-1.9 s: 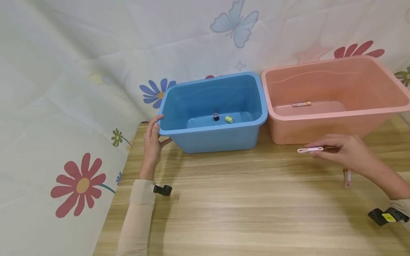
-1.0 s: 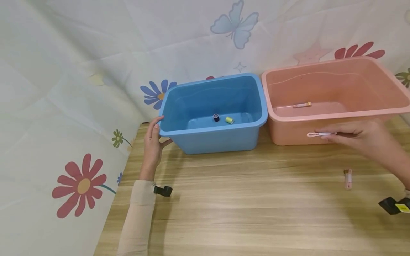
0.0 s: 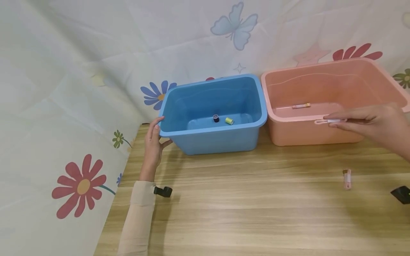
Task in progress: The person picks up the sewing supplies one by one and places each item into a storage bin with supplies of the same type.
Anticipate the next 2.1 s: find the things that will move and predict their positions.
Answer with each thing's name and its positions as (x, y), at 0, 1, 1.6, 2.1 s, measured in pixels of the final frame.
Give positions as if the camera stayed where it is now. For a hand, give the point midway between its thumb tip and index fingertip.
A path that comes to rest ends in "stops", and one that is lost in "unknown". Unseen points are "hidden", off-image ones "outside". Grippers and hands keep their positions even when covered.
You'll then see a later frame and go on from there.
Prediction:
pink and white thread snips: (331, 121) (339, 107) (342, 101) (342, 95)
right hand: (323, 123) (334, 105) (336, 99) (336, 94)

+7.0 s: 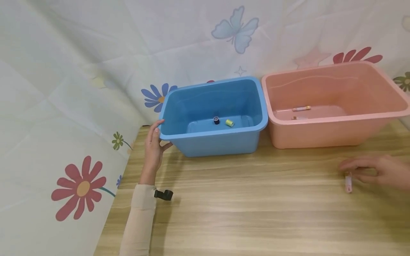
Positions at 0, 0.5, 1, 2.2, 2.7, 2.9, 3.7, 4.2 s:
pink and white thread snips: (348, 183) (347, 182) (342, 179) (341, 126) (339, 115) (340, 113) (338, 111) hidden
right hand: (338, 172) (336, 180) (335, 178) (331, 129) (332, 121) (333, 118) (331, 114) unknown

